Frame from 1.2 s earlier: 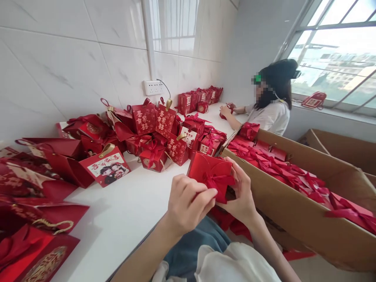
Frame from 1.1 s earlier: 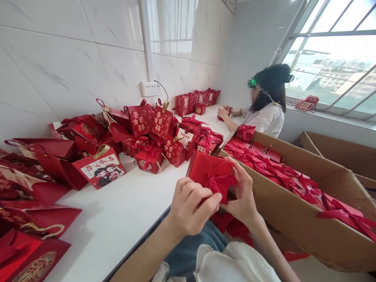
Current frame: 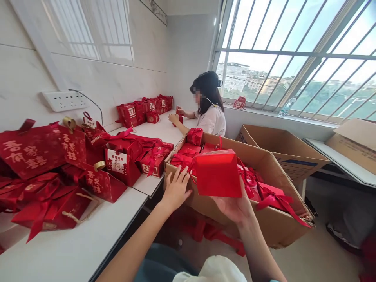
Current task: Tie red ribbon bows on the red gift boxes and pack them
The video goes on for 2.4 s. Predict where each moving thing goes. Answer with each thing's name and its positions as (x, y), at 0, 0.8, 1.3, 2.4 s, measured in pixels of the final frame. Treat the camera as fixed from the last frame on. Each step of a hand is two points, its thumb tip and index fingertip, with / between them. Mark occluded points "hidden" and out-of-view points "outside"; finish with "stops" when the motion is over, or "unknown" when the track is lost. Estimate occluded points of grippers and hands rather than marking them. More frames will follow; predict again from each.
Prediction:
plain red gift box with bow: (217, 174) (219, 181) (237, 174) (201, 139)
left hand: (188, 187)/(190, 172) (209, 185)/(208, 187) (205, 179)/(206, 177) (205, 193)/(205, 179)
right hand: (235, 174)/(218, 172) (217, 196)/(231, 175) (236, 187)/(252, 167) (204, 144)/(209, 133)

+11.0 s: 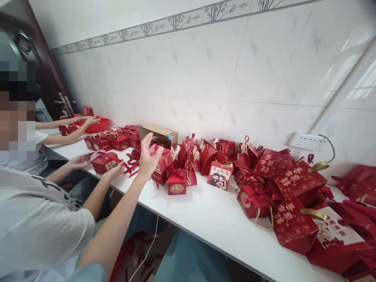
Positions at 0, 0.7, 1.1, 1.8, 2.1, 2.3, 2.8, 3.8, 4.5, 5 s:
red gift box with gold characters and cord handles: (156, 159) (157, 161) (158, 160) (158, 160) (159, 156) (160, 159) (162, 159) (197, 198) (223, 209) (226, 207)
red satin ribbon: hidden (156, 153) (157, 153) (158, 152) (158, 148) (159, 151) (160, 149) (199, 195) (225, 201) (228, 201)
left hand: (164, 147)/(151, 131) (162, 170)/(143, 167) (163, 171)/(147, 165) (165, 172)/(148, 164) (166, 172)/(148, 164) (168, 171)/(149, 162) (166, 167)/(146, 158) (199, 215)/(179, 190) (206, 200)/(199, 210) (216, 206)/(209, 217)

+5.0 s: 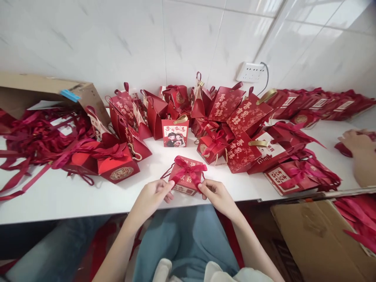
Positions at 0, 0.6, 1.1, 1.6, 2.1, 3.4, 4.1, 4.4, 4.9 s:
red gift box with gold characters and cord handles: (187, 175) (188, 175) (190, 184) stops
red satin ribbon: (187, 170) (190, 168) (194, 178) (192, 184) (191, 190) (192, 180) stops
left hand: (175, 181)/(171, 193) (176, 184)/(175, 196) (143, 180)/(139, 187) (111, 177)/(108, 181) (111, 170)/(111, 174) (181, 183)/(169, 191) (179, 179)/(168, 190) (177, 180)/(167, 190) (175, 180)/(167, 189)
right hand: (197, 183)/(204, 196) (201, 184)/(207, 195) (228, 173)/(228, 182) (274, 168)/(272, 175) (278, 170)/(275, 177) (201, 185)/(210, 187) (203, 185)/(209, 189) (206, 181)/(211, 188) (207, 183)/(212, 187)

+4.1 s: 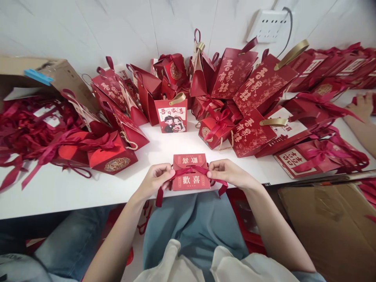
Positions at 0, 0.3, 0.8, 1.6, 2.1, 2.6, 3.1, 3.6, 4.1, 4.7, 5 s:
red satin ribbon: (190, 170) (191, 171) (191, 171) (191, 172) (191, 171) (189, 172) (187, 174) (188, 164) stops
left hand: (177, 171)/(166, 181) (175, 171)/(165, 181) (173, 171)/(165, 180) (176, 171)/(167, 180) (176, 172)/(168, 180) (179, 166)/(166, 180) (174, 177)/(179, 178) (183, 168)/(184, 169) (188, 159)/(187, 161) stops
right hand: (205, 175)/(212, 178) (208, 171)/(214, 177) (210, 172)/(215, 175) (206, 171)/(209, 173) (207, 172)/(211, 175) (204, 171)/(204, 176) (192, 163)/(190, 168) (195, 165)/(186, 166) (198, 164)/(191, 166) (194, 166)/(191, 168) (193, 164)/(189, 164)

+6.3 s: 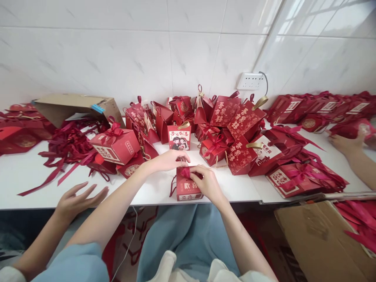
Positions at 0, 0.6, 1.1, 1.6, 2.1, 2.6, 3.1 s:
left hand: (188, 164)/(190, 164) (188, 166)/(188, 168) (184, 177)/(187, 170) (187, 171)/(184, 174) (192, 174)/(188, 174) (192, 171)/(187, 174) (190, 170)/(188, 173)
right hand: (191, 173)/(186, 175) (189, 174)/(185, 175) (191, 172)/(192, 168) (193, 171)/(193, 171) (194, 171)/(194, 171) (199, 170)/(197, 170) (194, 177)/(194, 179)

